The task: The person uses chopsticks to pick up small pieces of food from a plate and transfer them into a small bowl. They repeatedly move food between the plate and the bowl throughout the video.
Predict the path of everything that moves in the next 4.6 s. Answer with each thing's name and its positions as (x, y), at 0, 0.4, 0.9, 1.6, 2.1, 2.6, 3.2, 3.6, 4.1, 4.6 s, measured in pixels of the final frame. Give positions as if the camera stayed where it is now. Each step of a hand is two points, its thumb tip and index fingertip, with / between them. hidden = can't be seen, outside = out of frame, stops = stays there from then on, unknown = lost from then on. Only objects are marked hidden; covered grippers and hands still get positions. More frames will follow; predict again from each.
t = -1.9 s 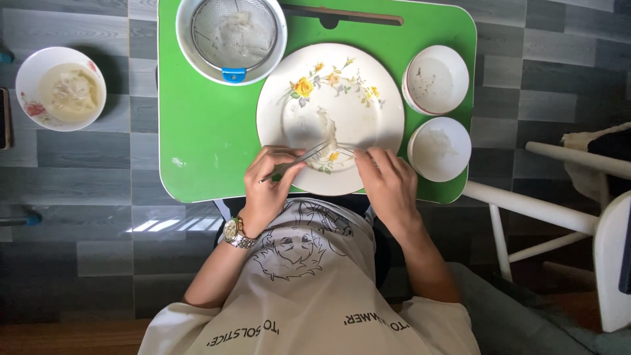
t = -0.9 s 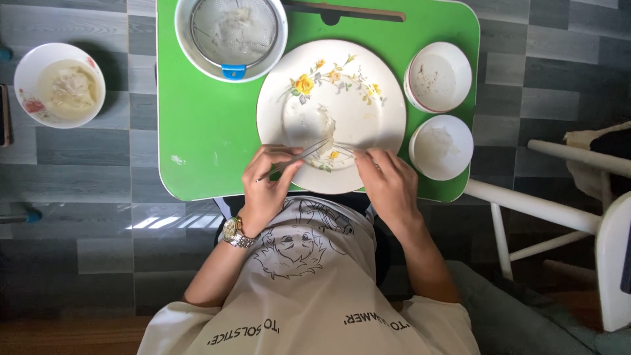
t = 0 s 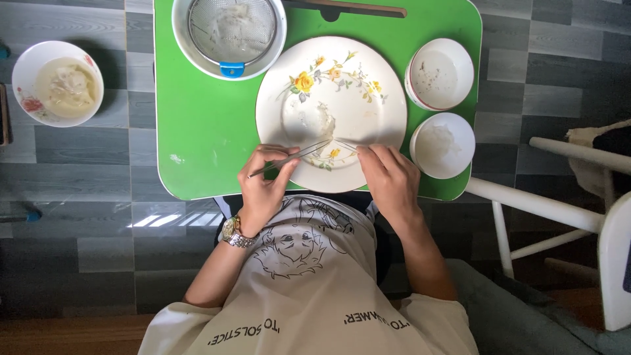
long metal tweezers: (289, 158) (286, 153) (284, 149) (281, 145) (276, 129) stops
left hand: (298, 158)/(287, 163) (295, 152)/(285, 157) (290, 147)/(280, 153) (285, 140)/(273, 145) (278, 126)/(260, 127) stops
right hand: (360, 150)/(358, 152) (359, 151)/(357, 152) (360, 150)/(358, 151) (358, 148)/(356, 150) (354, 147)/(352, 148) (353, 148)/(352, 149) (351, 150)/(351, 149) stops

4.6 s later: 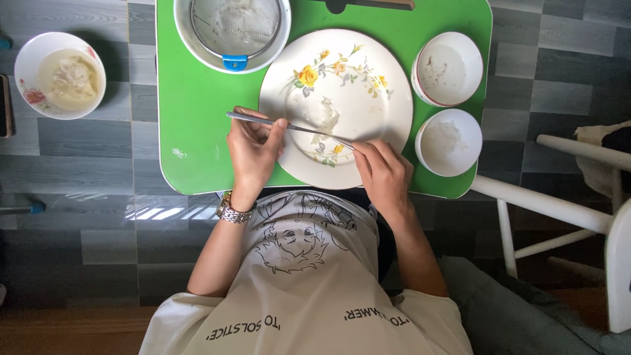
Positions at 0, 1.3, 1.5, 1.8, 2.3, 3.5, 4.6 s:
long metal tweezers: (278, 124) (276, 124) (277, 123) (277, 123) (270, 134) (281, 144) (278, 145)
pointed metal tweezers: (351, 146) (385, 133) (453, 95) (461, 78) (468, 92) (466, 82) (462, 79)
left hand: (280, 121)/(264, 121) (279, 121)/(263, 120) (281, 121)/(265, 120) (282, 121)/(265, 122) (275, 135)/(256, 135) (289, 146)/(272, 145) (288, 146)/(268, 146)
right hand: (353, 149)/(353, 146) (392, 137)/(392, 138) (458, 97)/(459, 107) (473, 82)/(471, 88) (472, 96)/(476, 94) (467, 91)/(479, 92) (468, 73)/(482, 81)

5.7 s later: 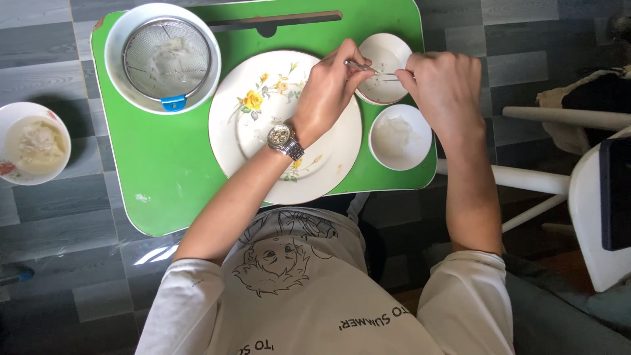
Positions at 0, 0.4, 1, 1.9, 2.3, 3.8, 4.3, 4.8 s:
long metal tweezers: (361, 67) (354, 68) (231, 161) (240, 178) (228, 167) (225, 163) (224, 162) (209, 156)
pointed metal tweezers: (395, 77) (398, 76) (337, 153) (303, 160) (300, 159) (303, 159) (302, 160) (303, 154)
left hand: (371, 71)/(356, 66) (364, 76)/(348, 68) (249, 162)/(234, 168) (251, 175)/(235, 183) (232, 162)/(215, 167) (229, 158)/(212, 162) (225, 158)/(210, 163) (205, 150)/(193, 157)
right hand: (401, 71)/(420, 79) (400, 75)/(421, 76) (346, 159)/(340, 151) (311, 161)/(308, 161) (308, 161)/(307, 160) (308, 161)/(310, 160) (307, 164)/(308, 159) (311, 160)/(311, 153)

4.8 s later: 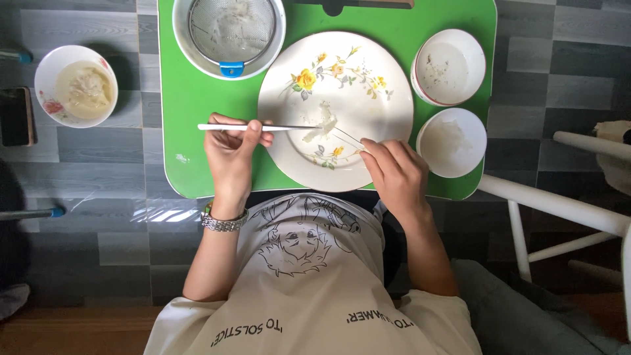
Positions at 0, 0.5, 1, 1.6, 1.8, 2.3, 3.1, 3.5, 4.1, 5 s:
long metal tweezers: (259, 127) (329, 103) (458, 127) (234, 175) (222, 187) (242, 172) (260, 171) (261, 170) (258, 172) (247, 158)
pointed metal tweezers: (355, 142) (366, 186) (378, 199) (352, 203) (357, 197) (380, 184) (347, 163) (330, 159) (327, 158) (352, 150)
small white food piece: (326, 125) (398, 119) (480, 143) hidden hidden hidden hidden hidden hidden hidden
left hand: (257, 121)/(243, 126) (333, 101)/(313, 99) (465, 137)/(464, 123) (230, 177)/(234, 166) (220, 191)/(221, 182) (254, 173)/(241, 171) (264, 172)/(256, 172) (263, 172)/(258, 173) (262, 172)/(256, 175) (246, 162)/(234, 161)
right hand: (362, 149)/(363, 142) (370, 189)/(368, 182) (381, 208)/(381, 201) (360, 207)/(354, 197) (364, 204)/(357, 203) (384, 184)/(384, 173) (340, 161)/(337, 157) (325, 157)/(320, 154) (319, 155)/(315, 153) (348, 150)/(343, 148)

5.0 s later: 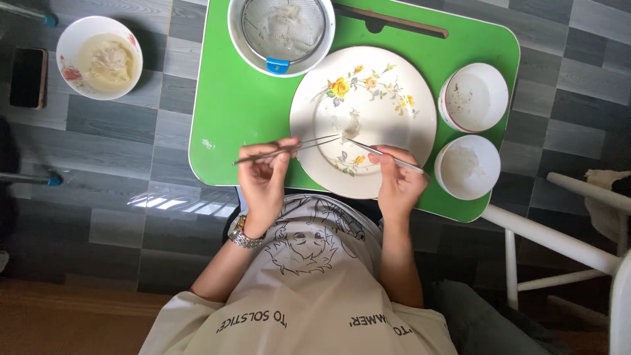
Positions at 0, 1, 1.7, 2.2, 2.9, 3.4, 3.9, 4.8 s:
long metal tweezers: (287, 149) (297, 139) (297, 139) (296, 140) (296, 140) (296, 140) (297, 142) (298, 123)
pointed metal tweezers: (385, 156) (397, 156) (398, 157) (401, 157) (401, 158) (400, 157) (401, 158) (522, 94)
left hand: (285, 152)/(275, 149) (291, 139)/(281, 136) (292, 138)/(281, 137) (292, 139)/(280, 138) (291, 138)/(279, 138) (291, 139)/(279, 139) (292, 140)/(280, 139) (291, 122)/(280, 123)
right hand: (382, 155)/(377, 153) (404, 157)/(397, 150) (407, 158)/(399, 151) (409, 158)/(401, 151) (408, 158)/(400, 153) (409, 158)/(401, 153) (409, 158)/(400, 153) (521, 89)/(513, 92)

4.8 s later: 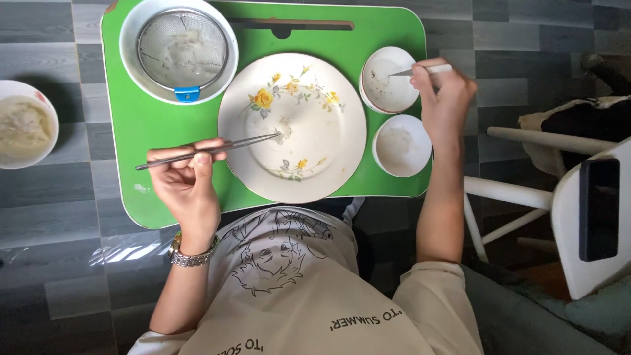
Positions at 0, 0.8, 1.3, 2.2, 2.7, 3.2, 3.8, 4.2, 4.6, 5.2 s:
long metal tweezers: (209, 151) (197, 138) (206, 134) (202, 142) (215, 150) (219, 194) (362, 124) (389, 131) (263, 152) (252, 167)
pointed metal tweezers: (420, 71) (358, 145) (327, 143) (336, 154) (315, 175) (356, 222) (534, 229) (515, 219) (385, 178) (329, 161)
small white food piece: (282, 134) (266, 126) (270, 123) (273, 135) (275, 169) (278, 236) (406, 145) hidden hidden hidden
left hand: (201, 152)/(189, 155) (193, 138)/(172, 138) (203, 132)/(183, 132) (184, 142)/(175, 141) (196, 148)/(195, 140) (199, 186)/(190, 172) (376, 134)/(378, 127) (392, 138)/(389, 131) (265, 153)/(253, 148) (256, 167)/(248, 167)
right hand: (417, 67)/(413, 71) (356, 149)/(355, 137) (328, 147)/(327, 136) (331, 153)/(330, 149) (313, 180)/(311, 173) (350, 228)/(350, 216) (544, 242)/(541, 228) (521, 227)/(518, 214) (376, 180)/(379, 177) (324, 160)/(320, 155)

